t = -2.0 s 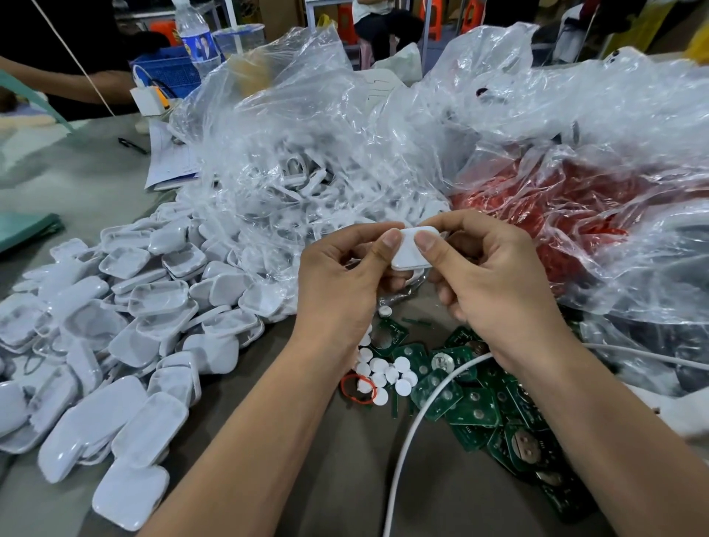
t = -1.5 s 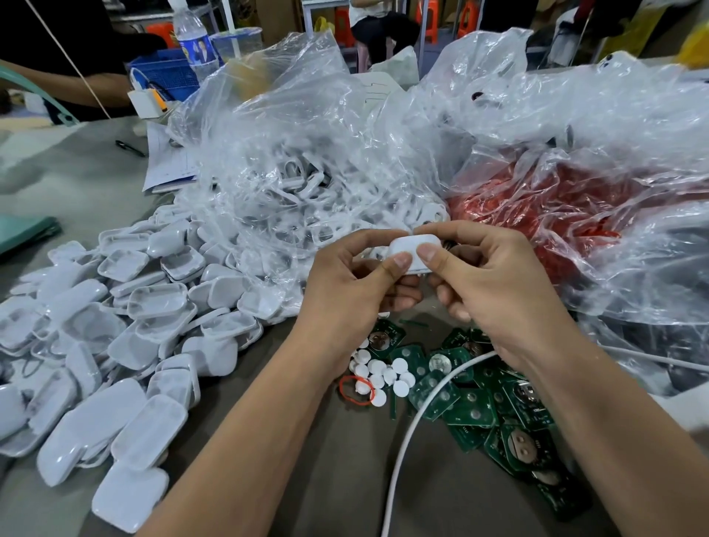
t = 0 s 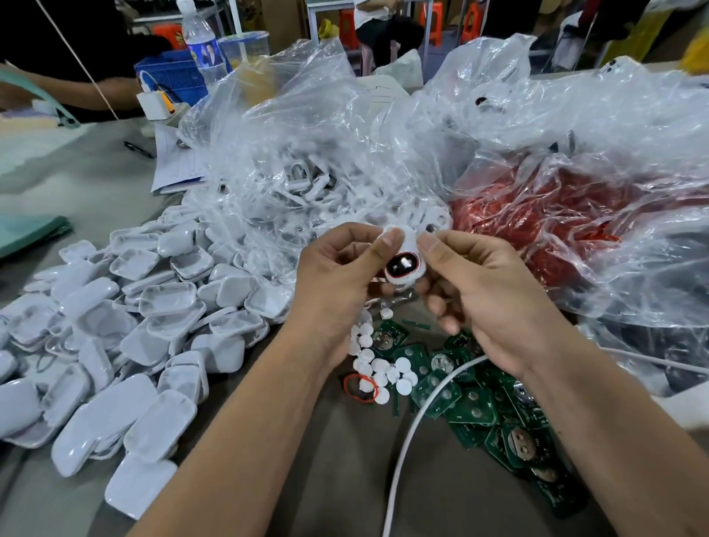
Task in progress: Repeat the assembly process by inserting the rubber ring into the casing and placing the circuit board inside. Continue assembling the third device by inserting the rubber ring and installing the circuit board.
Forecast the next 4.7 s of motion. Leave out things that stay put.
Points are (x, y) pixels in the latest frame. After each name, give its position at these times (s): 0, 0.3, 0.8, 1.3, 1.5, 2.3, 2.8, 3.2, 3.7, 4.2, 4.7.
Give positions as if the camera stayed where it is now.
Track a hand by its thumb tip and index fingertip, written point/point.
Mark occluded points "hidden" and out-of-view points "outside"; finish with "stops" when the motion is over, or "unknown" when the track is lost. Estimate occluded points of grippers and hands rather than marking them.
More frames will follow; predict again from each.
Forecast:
assembled white device with black and red face: (405, 257) (409, 260) (415, 267) (421, 265) (417, 267) (472, 174) hidden hidden hidden hidden hidden
left hand: (399, 238)/(394, 250) (397, 236)/(405, 252) (400, 246)/(406, 264) (401, 248)/(410, 280) (400, 249)/(403, 283) (448, 158)/(477, 218) (456, 136)/(464, 116) (428, 120)/(448, 96) (302, 191)/(312, 203) (315, 224)/(328, 219) (328, 212)/(314, 204)
right hand: (421, 243)/(409, 263) (421, 245)/(412, 266) (422, 253)/(403, 274) (429, 250)/(409, 284) (425, 254)/(408, 287) (475, 160)/(457, 173) (517, 78)/(511, 67) (486, 47)/(478, 48) (329, 158)/(321, 169) (336, 245)/(347, 226) (340, 207)/(369, 214)

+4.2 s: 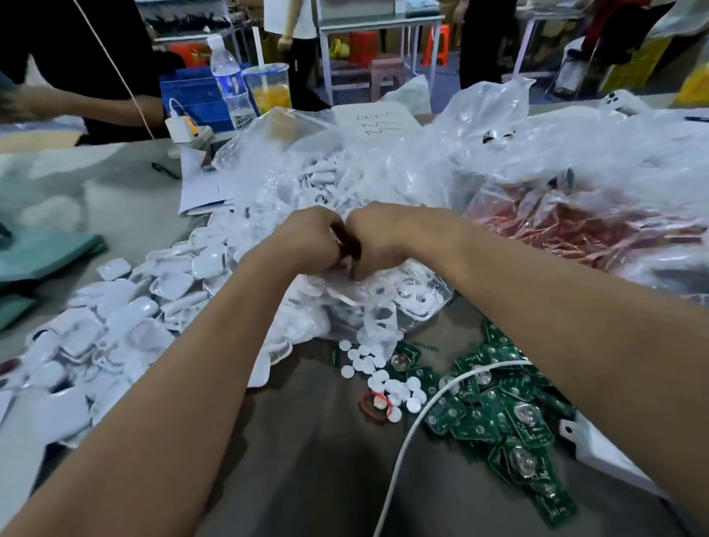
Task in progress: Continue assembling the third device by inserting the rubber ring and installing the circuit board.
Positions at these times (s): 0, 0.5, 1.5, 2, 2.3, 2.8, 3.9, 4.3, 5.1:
red rubber ring: (376, 406) (376, 406) (408, 341) (414, 284) (415, 287) (425, 283) (433, 280) (436, 280) (430, 278)
white front casing with two holes: hidden hidden (364, 265) (387, 286) (392, 302) (377, 284) (381, 278) (402, 286) (425, 284)
left hand: (332, 250)/(344, 246) (344, 239)/(332, 232) (373, 258)/(366, 255) (404, 273)/(404, 287) (404, 275)/(406, 294) (412, 286)/(412, 286) (394, 265)/(397, 256) (381, 269)/(393, 277) (410, 271)/(413, 275)
right hand: (351, 270)/(362, 254) (357, 237)/(382, 243) (407, 342)/(410, 337) (422, 287)/(418, 274) (421, 289)/(426, 283) (428, 281)/(438, 276) (436, 278)/(444, 273) (440, 275)/(442, 270) (443, 271)/(443, 268)

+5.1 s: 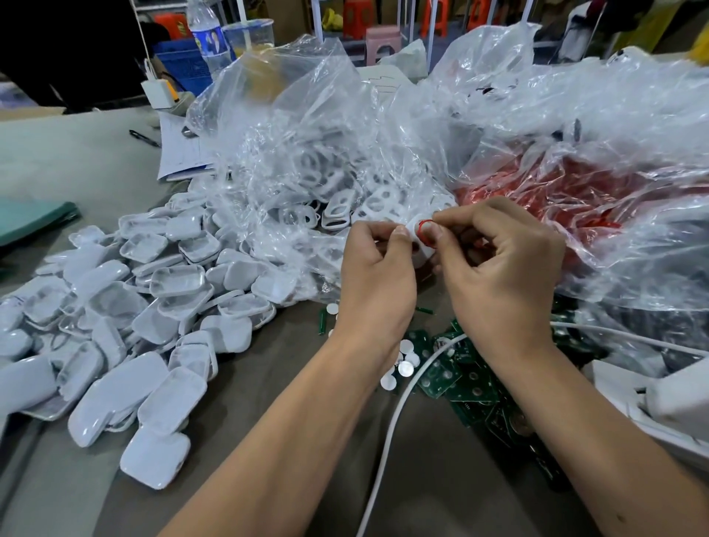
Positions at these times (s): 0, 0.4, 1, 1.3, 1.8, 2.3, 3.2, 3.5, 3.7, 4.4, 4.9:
red rubber ring: (424, 231) (425, 232) (427, 234) (425, 234) (427, 233) (429, 242) (423, 244) (418, 247) (418, 248) (400, 261) (396, 277)
white front casing with two holes: (419, 239) (421, 242) (422, 242) (413, 240) (413, 241) (417, 247) (410, 250) (404, 252) (405, 253) (394, 270) (392, 285)
left hand: (402, 225)/(406, 230) (407, 226)/(409, 228) (409, 226)/(408, 234) (431, 247)/(407, 239) (425, 237)/(407, 241) (429, 254)/(428, 232) (429, 256)/(432, 238) (419, 267)/(427, 241) (423, 266)/(426, 241) (388, 252)/(408, 262) (381, 267)/(400, 276)
right hand: (438, 223)/(438, 220) (441, 222)/(441, 220) (438, 224)/(440, 222) (438, 230)/(437, 226) (434, 230)/(435, 225) (433, 232)/(436, 231) (426, 234)/(436, 238) (421, 239)/(432, 240) (421, 238)/(433, 241) (404, 270)/(403, 264) (402, 281)/(403, 289)

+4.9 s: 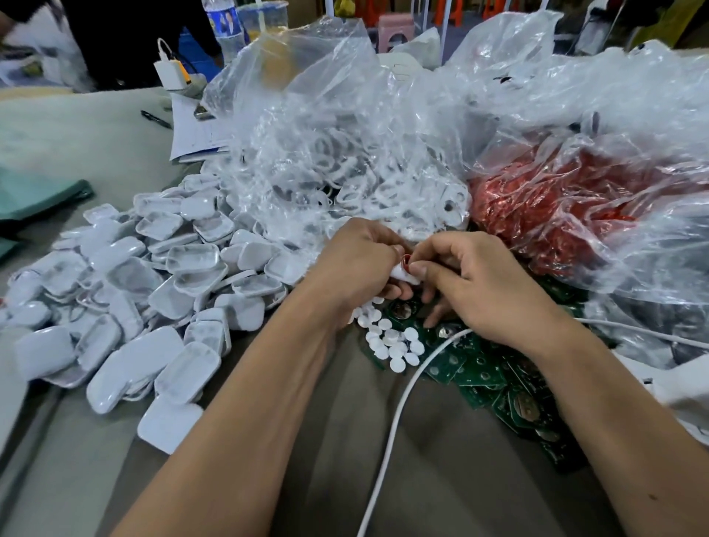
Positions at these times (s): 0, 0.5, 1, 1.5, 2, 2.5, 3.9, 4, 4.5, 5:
red rubber ring: (408, 264) (404, 256) (416, 262) (423, 260) (484, 232) hidden hidden hidden hidden hidden
white front casing with two holes: (403, 271) (403, 268) (405, 264) (409, 255) (469, 232) (691, 233) (367, 239) (370, 243) (366, 242) (376, 242)
left hand: (393, 253)/(411, 263) (392, 253)/(410, 264) (407, 266)/(416, 258) (414, 260)/(422, 248) (489, 207)/(483, 216) (684, 188)/outside (375, 220)/(390, 226) (382, 227)/(393, 229) (384, 231)/(388, 233) (395, 232)/(400, 238)
right hand: (413, 267)/(414, 275) (413, 265)/(412, 275) (412, 277)/(424, 256) (421, 248)/(427, 253) (486, 196)/(493, 205) outside (416, 238)/(418, 221) (414, 240)/(414, 227) (403, 250)/(404, 218) (419, 230)/(408, 226)

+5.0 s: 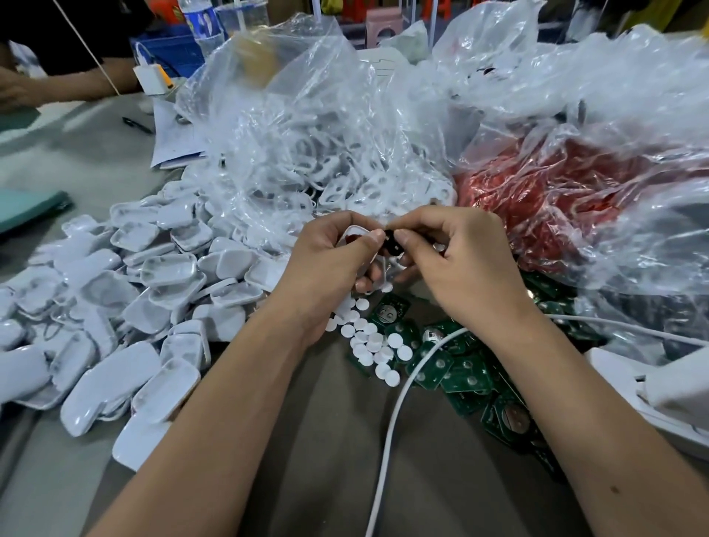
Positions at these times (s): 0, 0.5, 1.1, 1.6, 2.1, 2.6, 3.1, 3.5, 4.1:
red rubber ring: hidden (371, 238) (367, 227) (364, 217) (380, 228) (392, 245) (397, 259) (403, 259) (403, 254)
white front casing with two holes: (359, 245) (371, 247) (372, 233) (355, 224) (369, 230) (380, 245) (384, 256) (389, 255) (388, 253)
black oval insert: (392, 241) (408, 219) (406, 217) (401, 227) (408, 233) (398, 245) (397, 258) stops
left hand: (378, 235)/(382, 241) (372, 255)/(396, 229) (362, 212)/(388, 215) (370, 242)/(365, 196) (381, 264)/(377, 201) (391, 273)/(386, 216) (390, 285)/(397, 238) (396, 285)/(402, 235) (398, 281)/(401, 231)
right hand: (402, 231)/(391, 227) (417, 219)/(406, 207) (412, 227)/(408, 209) (404, 235)/(407, 220) (408, 232)/(404, 209) (408, 240)/(397, 224) (387, 264)/(395, 229) (403, 258)/(400, 231) (398, 255)/(400, 230)

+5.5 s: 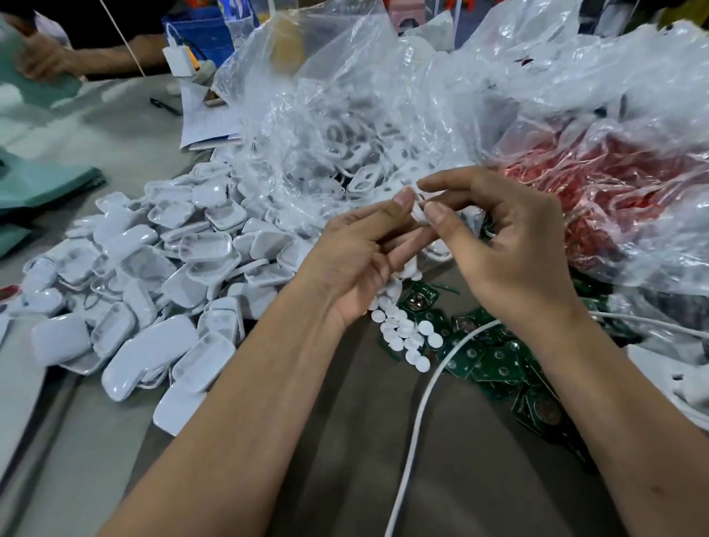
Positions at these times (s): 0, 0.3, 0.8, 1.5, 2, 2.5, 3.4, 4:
white front casing with two holes: (419, 206) (409, 208) (389, 218) (419, 240) (426, 237) (421, 232) (425, 232) (432, 229)
black oval insert: hidden hidden (392, 228) (413, 249) (421, 247) (415, 242) (420, 239) (427, 237)
small white round button: hidden hidden hidden (447, 224) (450, 211) (455, 211) (434, 225) (440, 219)
left hand: (414, 199)/(424, 208) (395, 206)/(407, 209) (389, 235)/(399, 213) (411, 251)/(435, 218) (421, 248)/(443, 218) (415, 243)/(434, 209) (417, 238)/(433, 210) (428, 235)/(436, 214)
right hand: (432, 203)/(428, 182) (433, 213)/(437, 192) (414, 328)/(416, 318) (450, 226)/(449, 224) (452, 210)/(447, 200) (450, 214)/(446, 194) (434, 229)/(437, 224) (441, 213)/(450, 218)

